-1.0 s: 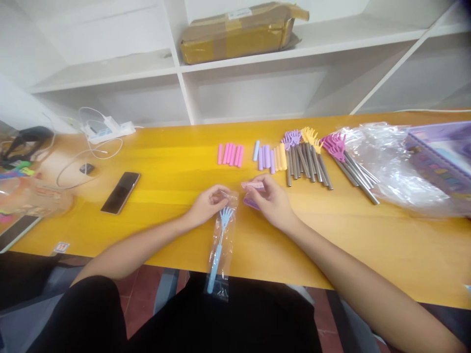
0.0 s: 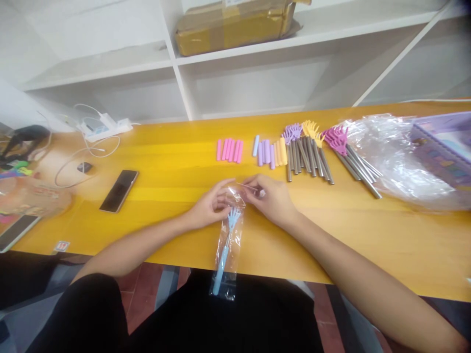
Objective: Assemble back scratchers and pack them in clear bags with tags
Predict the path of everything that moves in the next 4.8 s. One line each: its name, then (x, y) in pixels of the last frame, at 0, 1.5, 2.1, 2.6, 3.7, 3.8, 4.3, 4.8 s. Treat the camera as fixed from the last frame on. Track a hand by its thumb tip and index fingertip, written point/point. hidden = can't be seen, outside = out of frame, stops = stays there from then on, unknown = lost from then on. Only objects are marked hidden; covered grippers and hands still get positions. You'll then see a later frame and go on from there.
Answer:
blue back scratcher in clear bag: (227, 243) (233, 250) (233, 249) (234, 248) (234, 258) stops
pink paper tag: (251, 188) (240, 185) (238, 189) (235, 196) (234, 203) (233, 202) (236, 206) (237, 205)
left hand: (233, 212)/(236, 180) (218, 198)/(239, 185) (218, 202)/(238, 185) (218, 201)/(237, 183) (237, 212)/(244, 204) (237, 211)/(244, 208) (239, 215)/(242, 213) (237, 211)/(244, 205)
right hand: (243, 189)/(247, 192) (247, 184)/(244, 181) (246, 187)/(242, 184) (246, 192)/(236, 192) (237, 199)/(234, 190) (235, 204)/(233, 196) (233, 199)/(235, 205) (231, 203)/(234, 201)

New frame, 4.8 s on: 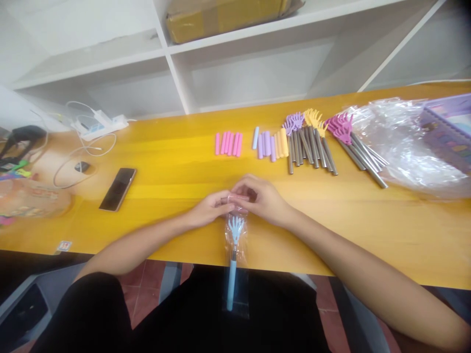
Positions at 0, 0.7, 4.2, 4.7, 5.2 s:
left hand: (237, 207)/(244, 200) (239, 208)/(240, 204) (240, 218)/(241, 220) (240, 219)/(240, 222) (239, 220)/(233, 220)
right hand: (230, 199)/(233, 196) (236, 211)/(230, 196) (429, 139)/(451, 144) (439, 135)/(457, 140) unknown

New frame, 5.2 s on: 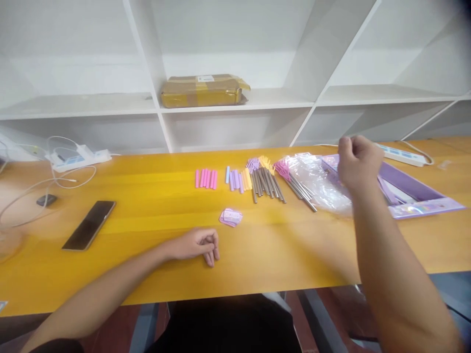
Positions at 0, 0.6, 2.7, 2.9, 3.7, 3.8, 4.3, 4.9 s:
telescopic metal rod with blue claw: hidden hidden (294, 164) (291, 164) (279, 164) (281, 160) (298, 157) (250, 183)
light blue handle grip: (227, 175) (227, 175) (227, 175) (227, 175) (227, 175) (227, 175) (234, 167) (225, 239)
left hand: (220, 246)/(214, 249) (220, 245)/(215, 250) (217, 243)/(214, 249) (209, 230)/(215, 230) (227, 169)/(225, 165) (227, 168)/(224, 164) (231, 160)/(228, 161) (234, 225)/(235, 231)

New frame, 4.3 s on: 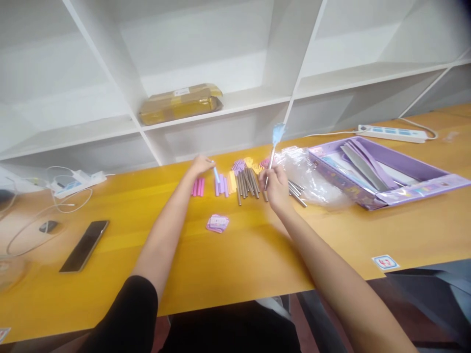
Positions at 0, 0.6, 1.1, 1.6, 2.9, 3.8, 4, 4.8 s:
telescopic metal rod with blue claw: (272, 157) (227, 190) (234, 202) (234, 204) (242, 212) (234, 217) (231, 219) (221, 230)
light blue handle grip: (216, 175) (207, 249) (211, 239) (210, 242) (214, 247) (213, 246) (211, 246) (207, 250)
left hand: (215, 167)/(212, 169) (214, 234)/(221, 239) (218, 237)/(226, 239) (219, 237)/(224, 244) (224, 244)/(230, 244) stops
right hand: (264, 168)/(265, 170) (226, 197)/(226, 202) (233, 193)/(231, 203) (229, 198)/(230, 210) (258, 175)/(254, 189) (244, 189)/(241, 201) (241, 193)/(237, 206) (231, 210)/(226, 222)

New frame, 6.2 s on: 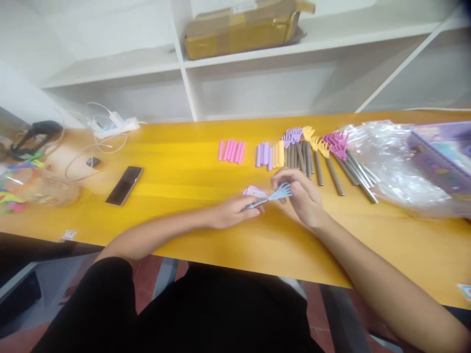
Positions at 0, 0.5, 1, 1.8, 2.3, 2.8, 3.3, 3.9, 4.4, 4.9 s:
telescopic metal rod with blue claw: (266, 199) (256, 141) (256, 147) (290, 109) (301, 98) (296, 88) (300, 91) (277, 124) (290, 119) (281, 105)
light blue handle grip: (241, 209) (217, 148) (204, 156) (137, 123) (137, 108) (127, 99) (141, 100) (236, 126) (245, 119) (227, 112)
left hand: (262, 210)/(266, 211) (241, 147)/(233, 159) (234, 150)/(236, 157) (152, 120)/(158, 128) (147, 101)/(145, 107) (124, 90)/(119, 105) (151, 91)/(139, 105) (224, 133)/(227, 121) (244, 124)/(245, 119) (229, 121)/(229, 112)
right hand: (292, 184)/(273, 182) (275, 150)/(265, 133) (265, 138)/(254, 117) (440, 91)/(463, 29) (461, 81)/(466, 53) outside/(468, 60) (443, 88)/(426, 68) (294, 128)/(278, 111) (313, 121)/(294, 109) (317, 104)/(306, 101)

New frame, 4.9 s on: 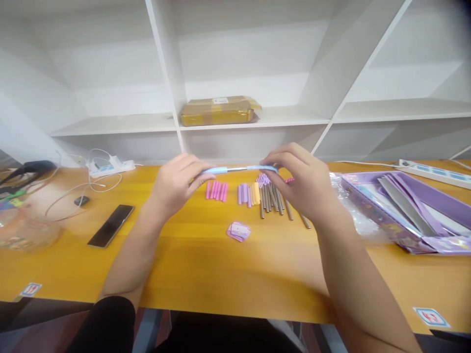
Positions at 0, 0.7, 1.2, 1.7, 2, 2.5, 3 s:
telescopic metal rod with blue claw: (247, 169) (268, 143) (275, 147) (274, 147) (246, 164) (240, 171) (237, 174)
light blue handle grip: (213, 171) (139, 148) (152, 154) (152, 152) (214, 167) (220, 173) (214, 173)
left hand: (215, 176)/(215, 170) (149, 150)/(150, 148) (158, 155)/(159, 153) (154, 152)/(156, 150) (205, 169)/(210, 169) (216, 178)/(223, 176) (210, 172)/(218, 174)
right hand: (267, 169)/(260, 167) (355, 133)/(370, 143) (363, 144)/(379, 140) (365, 142)/(384, 139) (268, 159)/(268, 166) (254, 168)/(252, 176) (249, 173)/(252, 183)

